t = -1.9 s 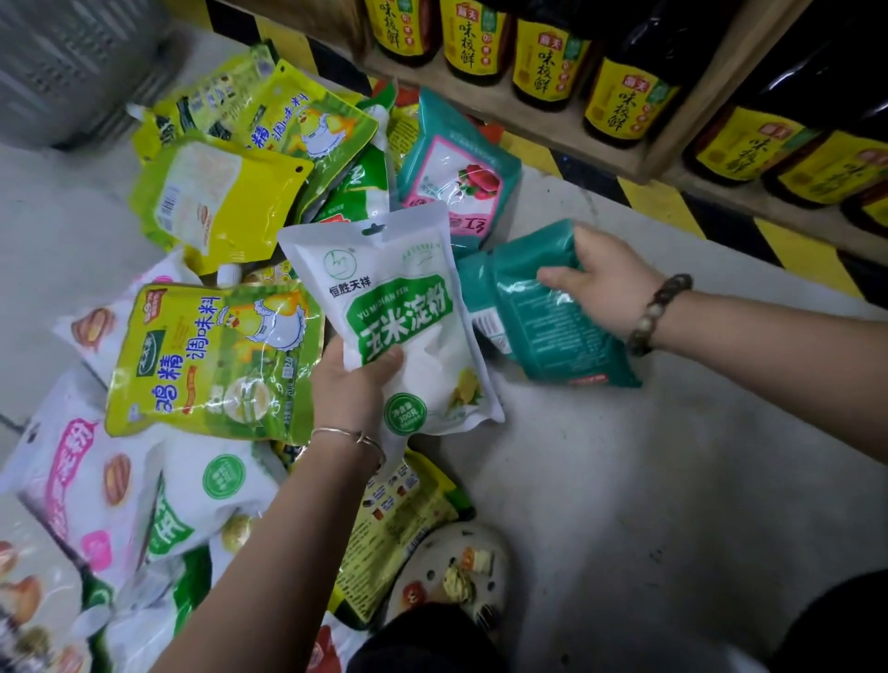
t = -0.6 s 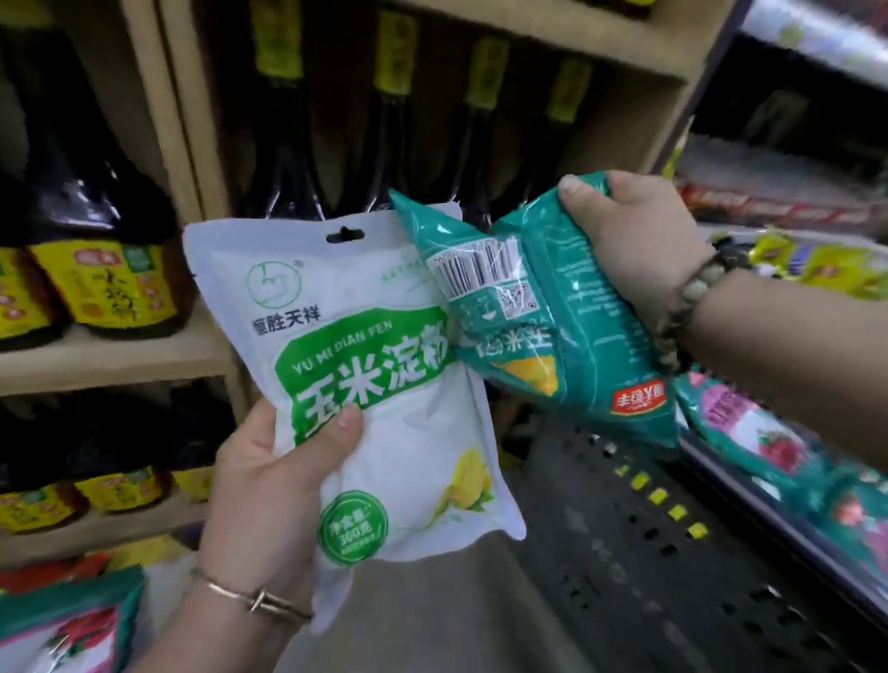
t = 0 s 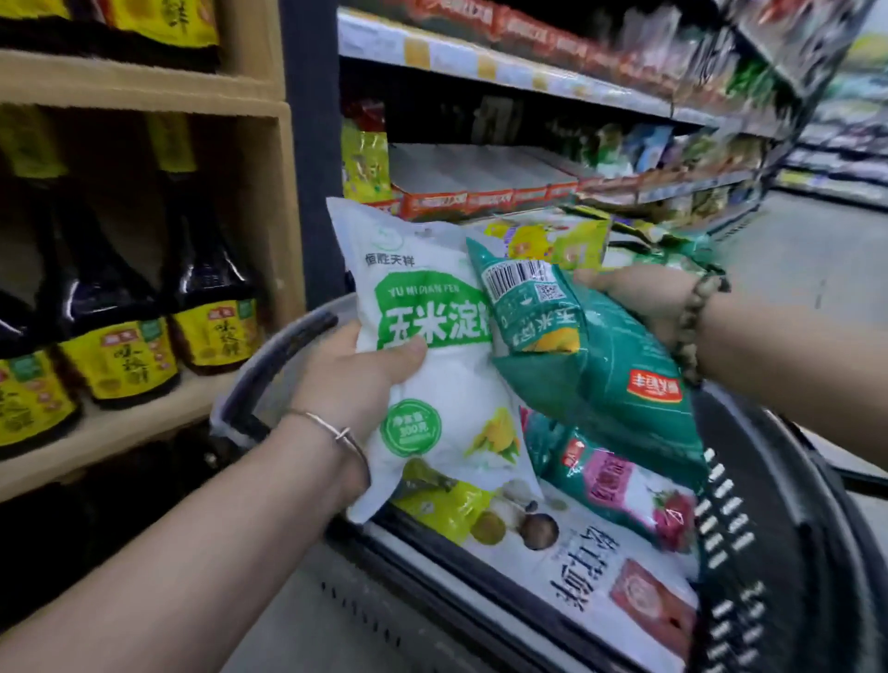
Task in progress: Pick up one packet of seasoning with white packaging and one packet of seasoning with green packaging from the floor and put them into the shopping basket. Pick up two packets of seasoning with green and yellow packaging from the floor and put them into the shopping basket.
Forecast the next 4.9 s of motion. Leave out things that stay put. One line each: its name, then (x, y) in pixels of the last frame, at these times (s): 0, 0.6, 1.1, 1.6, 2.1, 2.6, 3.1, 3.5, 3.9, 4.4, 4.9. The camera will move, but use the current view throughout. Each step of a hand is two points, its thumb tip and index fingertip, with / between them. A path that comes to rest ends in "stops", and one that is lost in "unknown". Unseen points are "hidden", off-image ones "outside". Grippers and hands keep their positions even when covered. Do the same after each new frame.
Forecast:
white corn starch packet with green label: (430, 354) (501, 482) (500, 497) (497, 495) (482, 489) stops
teal corn starch packet: (590, 354) (622, 481) (629, 469) (608, 463) (616, 479) stops
left hand: (427, 346)/(433, 326) (480, 471)/(457, 370) (545, 498)/(534, 429) (545, 509)/(534, 440) (517, 416)/(497, 339) outside outside outside outside outside unknown
right hand: (568, 271)/(572, 286) (623, 413)/(626, 403) (564, 472)/(558, 396) (558, 517)/(541, 421) (514, 438)/(506, 365) (82, 525)/(69, 397) outside outside outside outside outside

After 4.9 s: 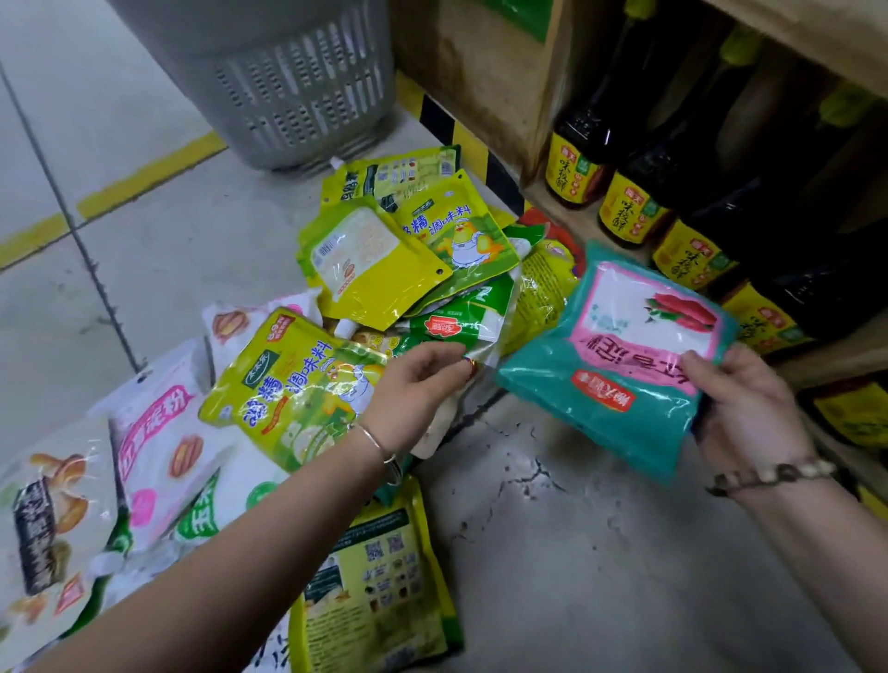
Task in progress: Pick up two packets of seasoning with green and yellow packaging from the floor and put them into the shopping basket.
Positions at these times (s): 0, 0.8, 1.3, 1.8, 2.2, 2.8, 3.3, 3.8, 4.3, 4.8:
teal and pink sweet potato starch packet: (627, 354) (363, 380) (294, 372) (323, 360) (426, 326) (793, 372) hidden hidden hidden hidden
yellow spouted pouch with white back label: (370, 264) (370, 264) (350, 252) (452, 268) (626, 335) outside hidden hidden hidden hidden
left hand: (467, 364)/(473, 351) (351, 375)/(349, 363) (275, 367)/(274, 357) (304, 348)/(300, 343) (410, 325)/(408, 305) (758, 358)/(819, 330) unknown
right hand: (674, 354)/(687, 345) (429, 277)/(440, 278) (379, 258)/(424, 242) (493, 301)/(490, 248) (661, 378)/(660, 308) outside unknown

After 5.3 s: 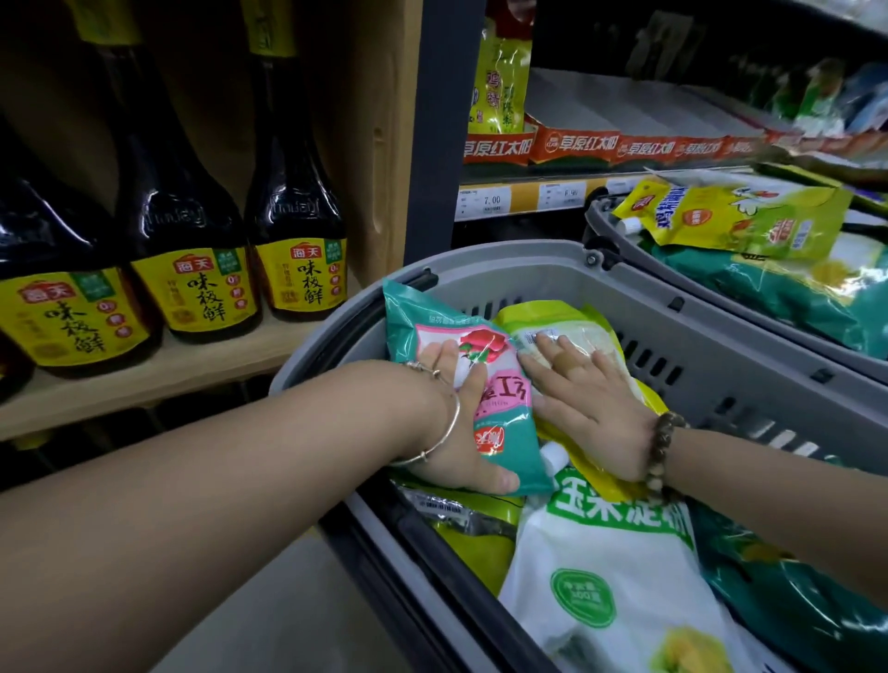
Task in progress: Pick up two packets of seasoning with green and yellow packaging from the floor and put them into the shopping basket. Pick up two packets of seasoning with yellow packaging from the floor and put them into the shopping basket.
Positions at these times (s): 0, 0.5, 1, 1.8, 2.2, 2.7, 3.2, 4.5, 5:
yellow spouted pouch with white back label: (583, 389) (566, 360) stops
left hand: (509, 479)/(485, 352) (407, 364)/(410, 277) unknown
right hand: (532, 395)/(512, 343) (454, 361)/(453, 274) unknown

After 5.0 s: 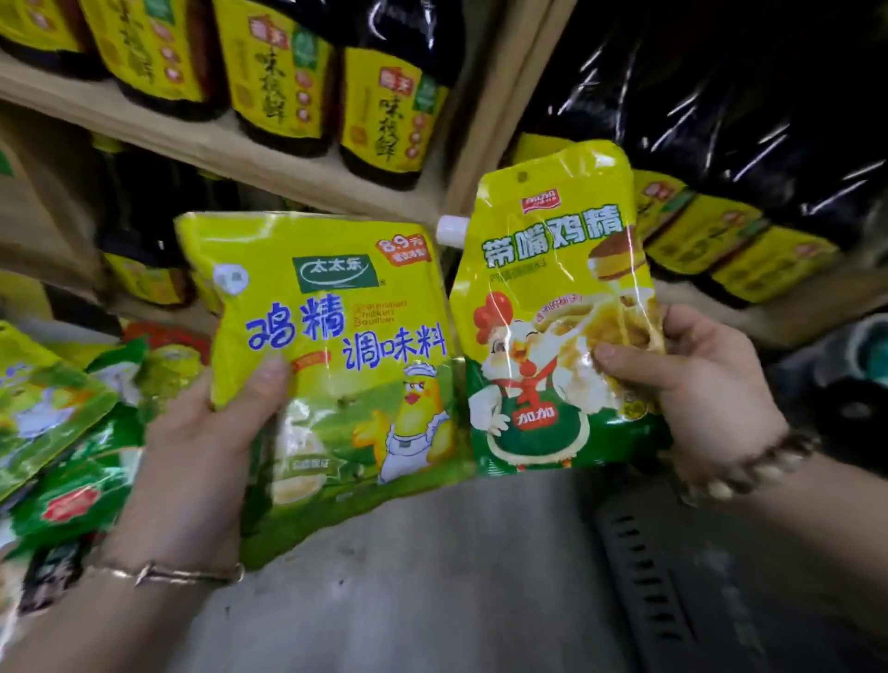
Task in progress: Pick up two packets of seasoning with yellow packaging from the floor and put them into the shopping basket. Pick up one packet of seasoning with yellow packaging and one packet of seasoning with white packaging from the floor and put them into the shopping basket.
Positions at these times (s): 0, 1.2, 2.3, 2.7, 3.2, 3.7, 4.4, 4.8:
yellow-green Totole chicken bouillon bag: (333, 368) outside outside outside outside stops
yellow-green Jiajia spouted chicken bouillon pouch: (558, 312) outside outside outside outside stops
left hand: (286, 363)/(291, 349) outside outside outside outside/(842, 513) unknown
right hand: (581, 354)/(594, 327) outside outside outside outside outside outside outside

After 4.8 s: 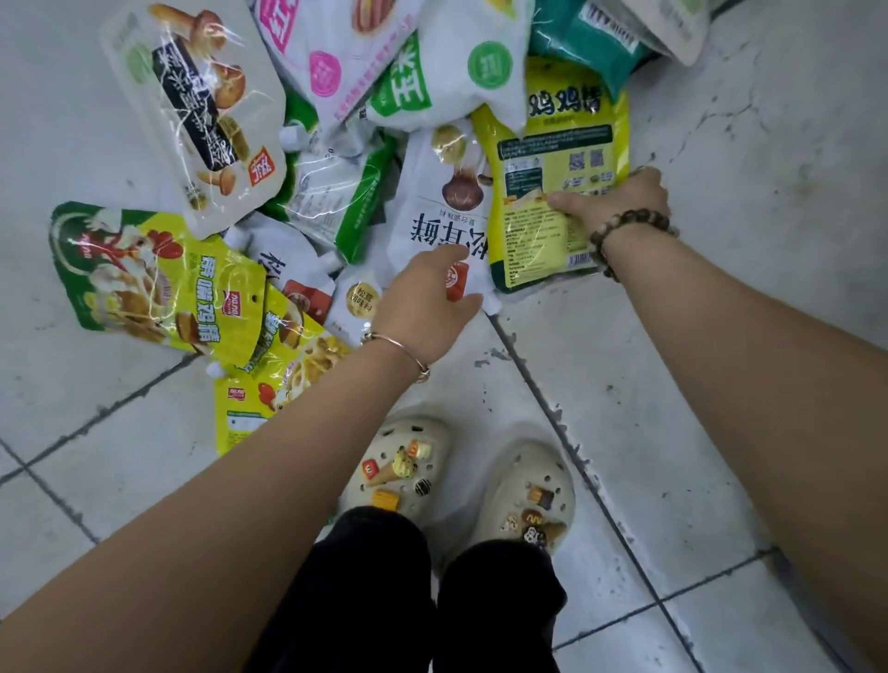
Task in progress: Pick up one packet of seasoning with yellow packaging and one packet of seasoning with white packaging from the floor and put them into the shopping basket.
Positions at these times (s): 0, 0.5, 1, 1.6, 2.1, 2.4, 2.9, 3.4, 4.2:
yellow chicken bouillon pouch with QR codes: (555, 178) (552, 275) (362, 260) (326, 239) (479, 337) hidden hidden outside outside
white corn starch packet with green label: (451, 62) (451, 62) (451, 62) (509, 104) (841, 384) outside hidden outside outside
left hand: (474, 288)/(462, 242) (473, 272)/(457, 270) (356, 269)/(328, 261) (316, 249)/(293, 233) (454, 341)/(432, 326) unknown
right hand: (548, 187)/(625, 182) (571, 311)/(587, 294) (515, 76)/(553, 97) (514, 125)/(542, 138) (860, 434)/outside outside unknown

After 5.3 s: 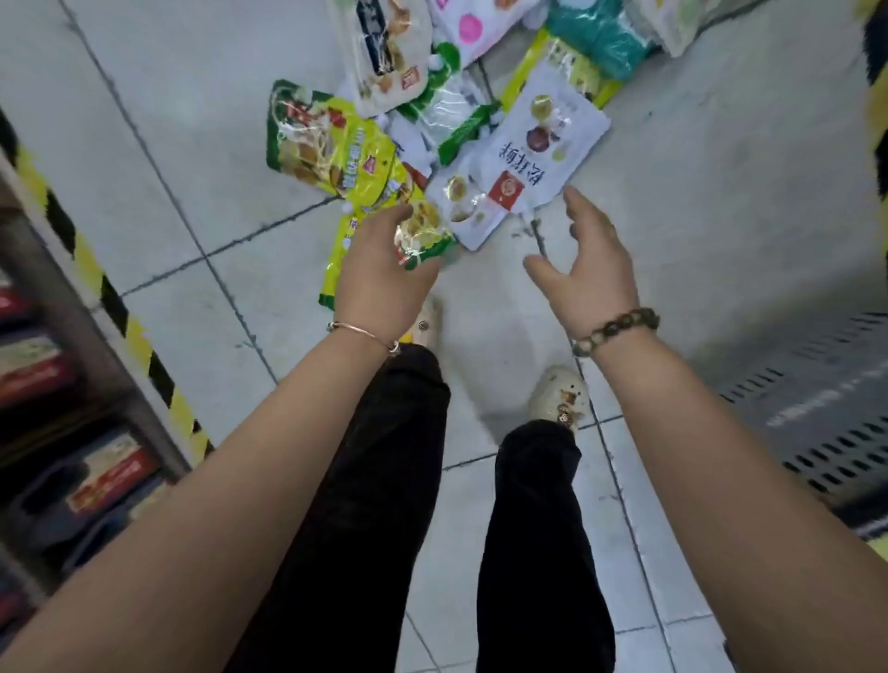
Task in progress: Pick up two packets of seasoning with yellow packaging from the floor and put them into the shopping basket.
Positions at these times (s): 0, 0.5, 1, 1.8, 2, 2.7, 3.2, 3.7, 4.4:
yellow-green Jiajia spouted chicken bouillon pouch: (344, 264) (344, 264) (358, 268) (356, 234) (355, 214) (621, 276) outside outside outside
yellow-green Jiajia spouted chicken bouillon pouch: (412, 222) (412, 222) (401, 227) (454, 207) (474, 200) (822, 360) outside outside outside
left hand: (435, 258)/(408, 208) (364, 270)/(346, 245) (365, 264)/(332, 247) (333, 242)/(318, 242) (328, 228)/(318, 224) (575, 253)/(567, 259) outside outside outside
right hand: (526, 253)/(566, 184) (406, 233)/(422, 197) (402, 221)/(429, 214) (465, 227)/(477, 210) (482, 233)/(497, 210) (822, 384)/(862, 374) outside outside outside

